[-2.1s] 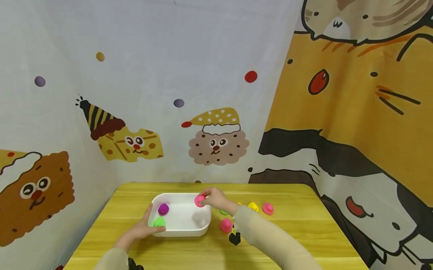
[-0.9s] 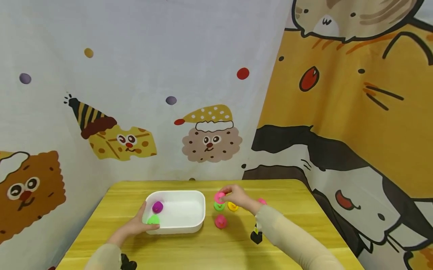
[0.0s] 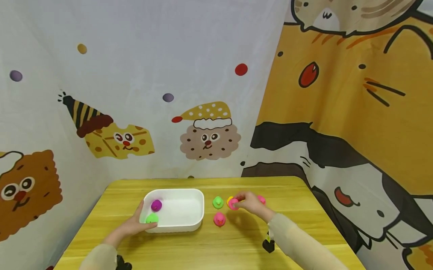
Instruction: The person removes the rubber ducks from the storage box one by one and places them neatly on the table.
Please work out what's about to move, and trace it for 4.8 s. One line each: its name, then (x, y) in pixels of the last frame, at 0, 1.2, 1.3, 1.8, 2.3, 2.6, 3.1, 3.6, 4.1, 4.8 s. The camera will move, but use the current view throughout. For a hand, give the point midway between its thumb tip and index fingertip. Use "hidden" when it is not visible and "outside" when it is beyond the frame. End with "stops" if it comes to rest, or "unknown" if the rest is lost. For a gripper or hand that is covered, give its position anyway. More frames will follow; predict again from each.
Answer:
pink rubber duck: (233, 204) (235, 218) stops
right hand: (235, 203) (235, 216) (234, 217) (235, 219) (230, 207) (221, 200) (199, 198) (178, 198) (162, 204) (151, 215)

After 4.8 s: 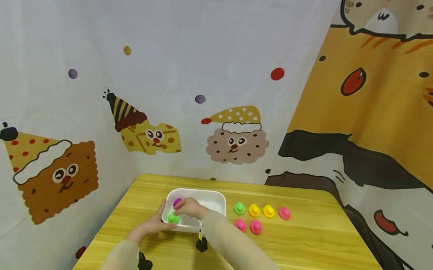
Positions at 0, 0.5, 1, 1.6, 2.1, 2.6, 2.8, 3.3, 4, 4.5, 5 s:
green rubber duck: (173, 218) (173, 219) (173, 218) (173, 218) (175, 218) (181, 209) (186, 206) (200, 203) (216, 206) (233, 206) (252, 208)
right hand: (174, 213) (170, 216) (171, 218) (171, 218) (174, 219) (180, 210) (185, 206) (200, 202) (217, 206) (235, 206) (253, 207)

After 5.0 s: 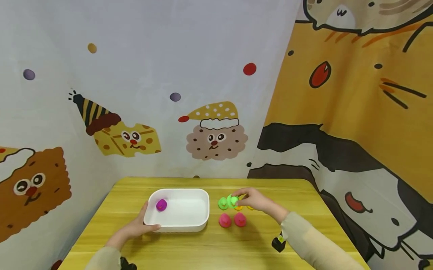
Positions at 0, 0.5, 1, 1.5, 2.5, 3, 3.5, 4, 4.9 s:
green rubber duck: (233, 202) (243, 204) (249, 208) (254, 215) (255, 219) stops
right hand: (235, 201) (245, 204) (251, 208) (255, 215) (256, 219) (255, 213) (237, 202) (210, 198) (175, 196)

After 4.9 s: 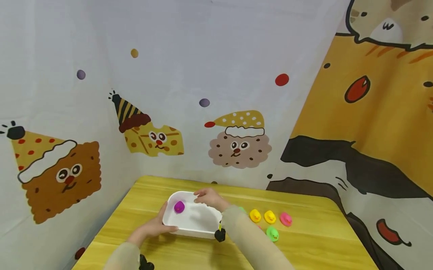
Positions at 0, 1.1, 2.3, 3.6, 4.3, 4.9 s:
purple rubber duck: (179, 207) (179, 207) (180, 210) (189, 205) (205, 204) (217, 203)
right hand: (195, 199) (178, 207) (180, 211) (190, 205) (205, 205) (218, 203)

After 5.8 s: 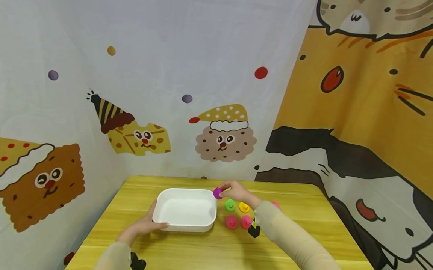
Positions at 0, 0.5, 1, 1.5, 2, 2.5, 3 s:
purple rubber duck: (219, 194) (226, 192) (239, 194) (251, 197) (260, 202) (269, 208) (274, 216)
right hand: (219, 193) (227, 191) (241, 193) (253, 196) (263, 202) (271, 208) (277, 215)

